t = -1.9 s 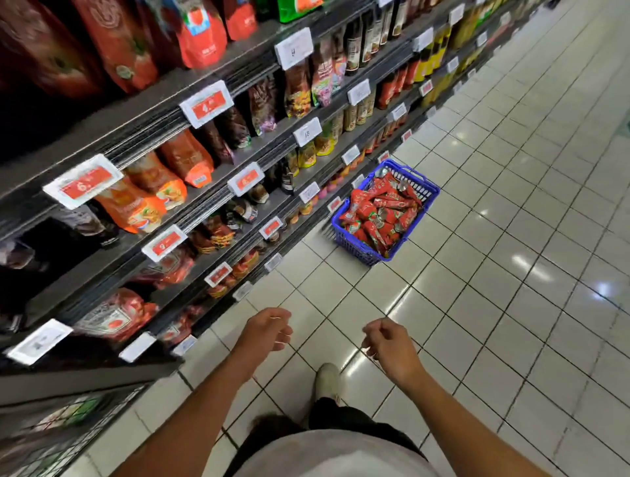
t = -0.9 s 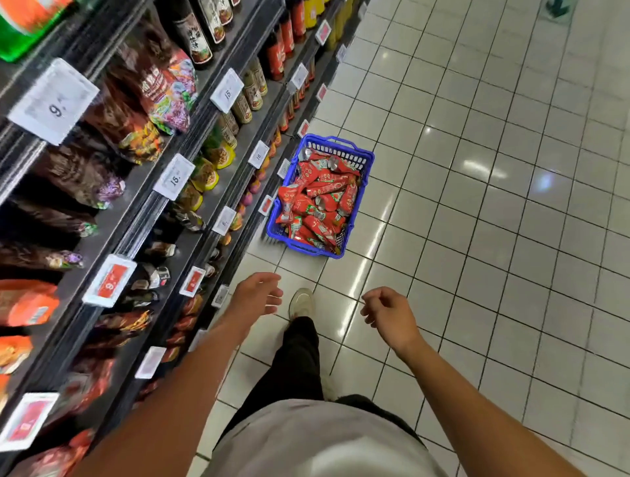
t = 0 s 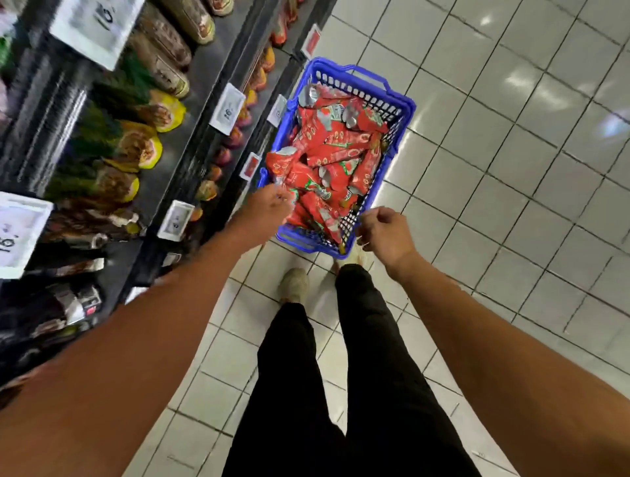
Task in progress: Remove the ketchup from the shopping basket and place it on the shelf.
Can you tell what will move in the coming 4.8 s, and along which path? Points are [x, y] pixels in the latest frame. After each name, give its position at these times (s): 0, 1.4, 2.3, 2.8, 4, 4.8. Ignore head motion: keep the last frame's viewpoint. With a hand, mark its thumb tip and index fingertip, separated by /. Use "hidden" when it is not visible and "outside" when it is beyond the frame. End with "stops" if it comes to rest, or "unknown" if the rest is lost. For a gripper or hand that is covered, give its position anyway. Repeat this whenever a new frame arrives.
red Heinz ketchup pouch: [320, 213] [323, 217] [322, 215] [314, 175] hidden hidden
red Heinz ketchup pouch: hidden [319, 155] [368, 152] [383, 150] hidden hidden
left hand: [289, 204]/[293, 202] [313, 213]/[320, 207] [320, 220]/[310, 222] [319, 181]/[314, 175] unknown
right hand: [365, 214]/[359, 222] [331, 148]/[329, 155] [371, 154]/[356, 148] [378, 153]/[367, 145] unknown

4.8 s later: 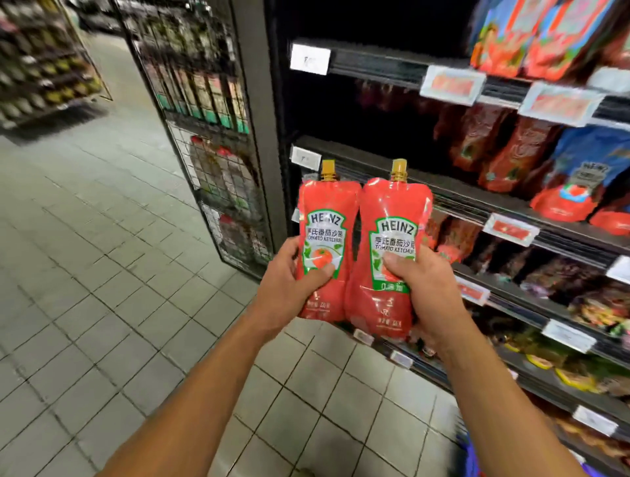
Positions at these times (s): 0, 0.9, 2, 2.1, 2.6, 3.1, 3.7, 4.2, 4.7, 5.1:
red Heinz ketchup pouch: [326, 246] [343, 13] outside outside outside outside outside outside outside outside
red Heinz ketchup pouch: [391, 256] [401, 23] outside outside outside outside outside outside outside outside
left hand: [334, 266]/[324, 243] [352, 41]/[346, 33] [359, 4]/outside [358, 4]/outside [362, 30]/[350, 5] [373, 19]/[374, 2] outside [379, 12]/outside outside [391, 7]/[390, 8]
right hand: [380, 256]/[376, 241] [399, 48]/[397, 36] outside outside [379, 27]/[398, 5] [383, 19]/[393, 3] [389, 19]/[405, 3] [396, 12]/[412, 7] [396, 17]/[414, 9] [384, 14]/[395, 10]

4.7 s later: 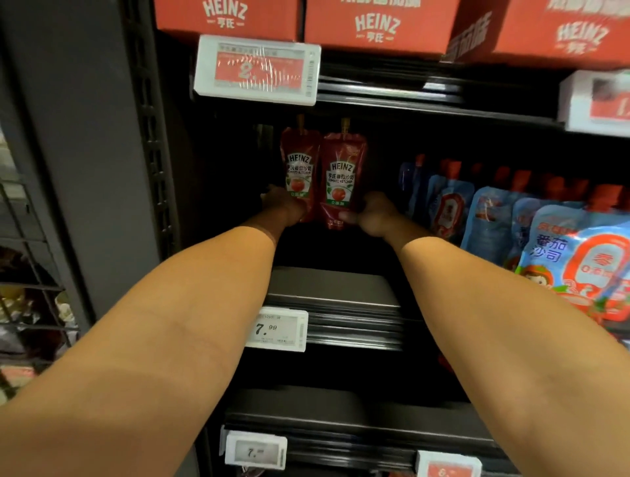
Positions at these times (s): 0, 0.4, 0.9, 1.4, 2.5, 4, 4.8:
red Heinz ketchup pouch: [299, 173] [317, 179] [317, 179] hidden hidden hidden hidden
red Heinz ketchup pouch: [341, 179] [361, 184] [361, 184] hidden hidden hidden hidden
left hand: [315, 196]/[280, 184] [354, 219]/[344, 214] [537, 336]/[531, 304] outside outside outside outside
right hand: [337, 214]/[348, 201] [354, 231]/[362, 223] [540, 353]/[546, 340] outside outside outside outside

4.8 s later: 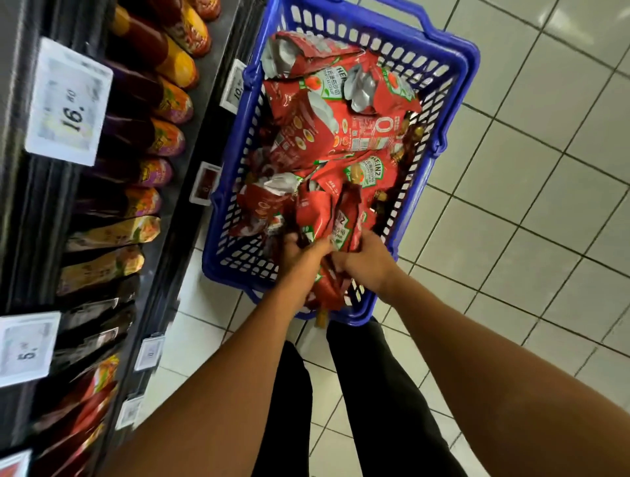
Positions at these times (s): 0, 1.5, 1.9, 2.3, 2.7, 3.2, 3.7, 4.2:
red Heinz ketchup pouch: [315, 241] [271, 236] [262, 258] [295, 370] hidden hidden hidden hidden
red Heinz ketchup pouch: [348, 224] [344, 272] [359, 307] outside hidden hidden hidden hidden
left hand: [331, 238]/[313, 232] [251, 258]/[253, 247] [247, 313]/[255, 289] unknown
right hand: [336, 262]/[334, 247] [329, 310]/[325, 264] [335, 328]/[333, 289] unknown

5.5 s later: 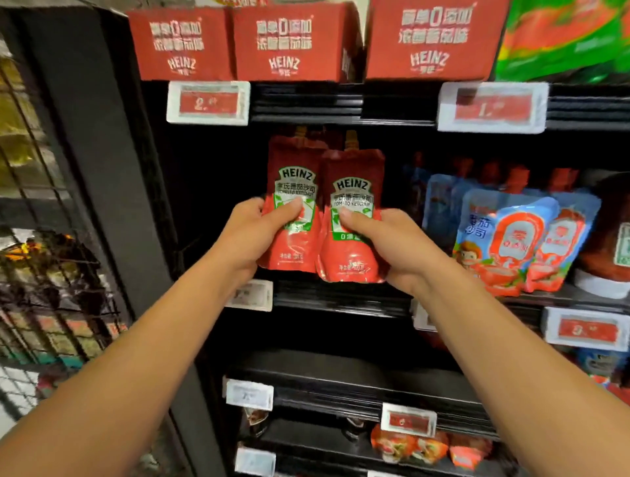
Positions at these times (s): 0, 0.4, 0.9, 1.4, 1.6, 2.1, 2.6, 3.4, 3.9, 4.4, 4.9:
red Heinz ketchup pouch: [294, 202] [284, 196] [282, 197] [284, 188] [283, 185] [288, 179] [290, 176] [291, 174] [289, 169] [292, 181] [292, 181]
red Heinz ketchup pouch: [351, 214] [325, 202] [328, 201] [325, 191] [324, 189] [323, 183] stops
left hand: [302, 202]/[300, 205] [276, 215]/[271, 194] [289, 235]/[258, 220] [282, 224]/[263, 200] [288, 217]/[272, 197] [290, 207]/[281, 188] [292, 201]/[275, 183] [294, 197]/[266, 180] [303, 197]/[293, 181] [357, 228]/[352, 208] [602, 375]/[613, 345]
right hand: [335, 212]/[332, 220] [307, 216]/[315, 211] [312, 238]/[334, 216] [309, 224]/[329, 195] [311, 221]/[329, 194] [311, 213]/[326, 190] [312, 205]/[328, 188] [311, 211]/[325, 199] [313, 207]/[327, 198] [353, 233]/[361, 223] [627, 387]/outside

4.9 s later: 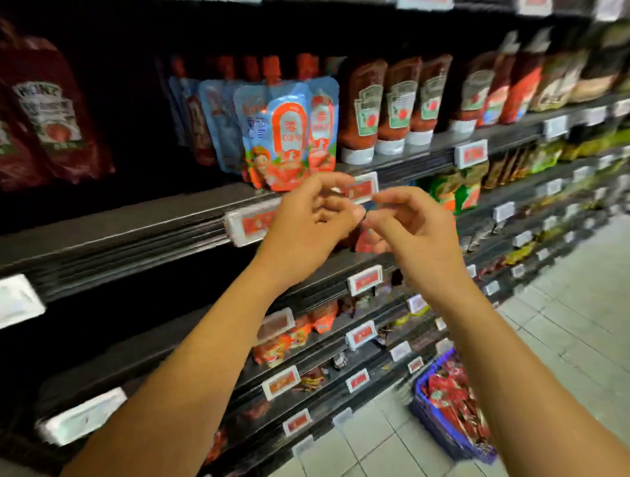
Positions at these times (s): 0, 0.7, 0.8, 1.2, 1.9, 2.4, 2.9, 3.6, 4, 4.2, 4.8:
red Heinz ketchup pouch: hidden hidden hidden hidden hidden [482, 358] [479, 364] [504, 354] [531, 326] [534, 315] [562, 284]
red Heinz ketchup pouch: hidden hidden hidden hidden [507, 362] [507, 362] [500, 366] [524, 369] [568, 334] [582, 325] [613, 285]
left hand: [356, 214]/[356, 189] [620, 303]/[629, 286] [624, 305]/outside [585, 289]/[590, 279] [510, 315]/[515, 313] [477, 358]/[478, 367] [474, 354]/[478, 364] [500, 346]/[509, 367] [534, 331]/[530, 336] [535, 323]/[528, 315] [575, 299]/[555, 288]
right hand: [369, 215]/[371, 201] outside outside outside [569, 334]/[570, 331] [519, 368]/[517, 366] [498, 361]/[493, 358] [521, 372]/[514, 373] [567, 332]/[557, 337] [577, 322]/[567, 325] [612, 288]/[596, 287]

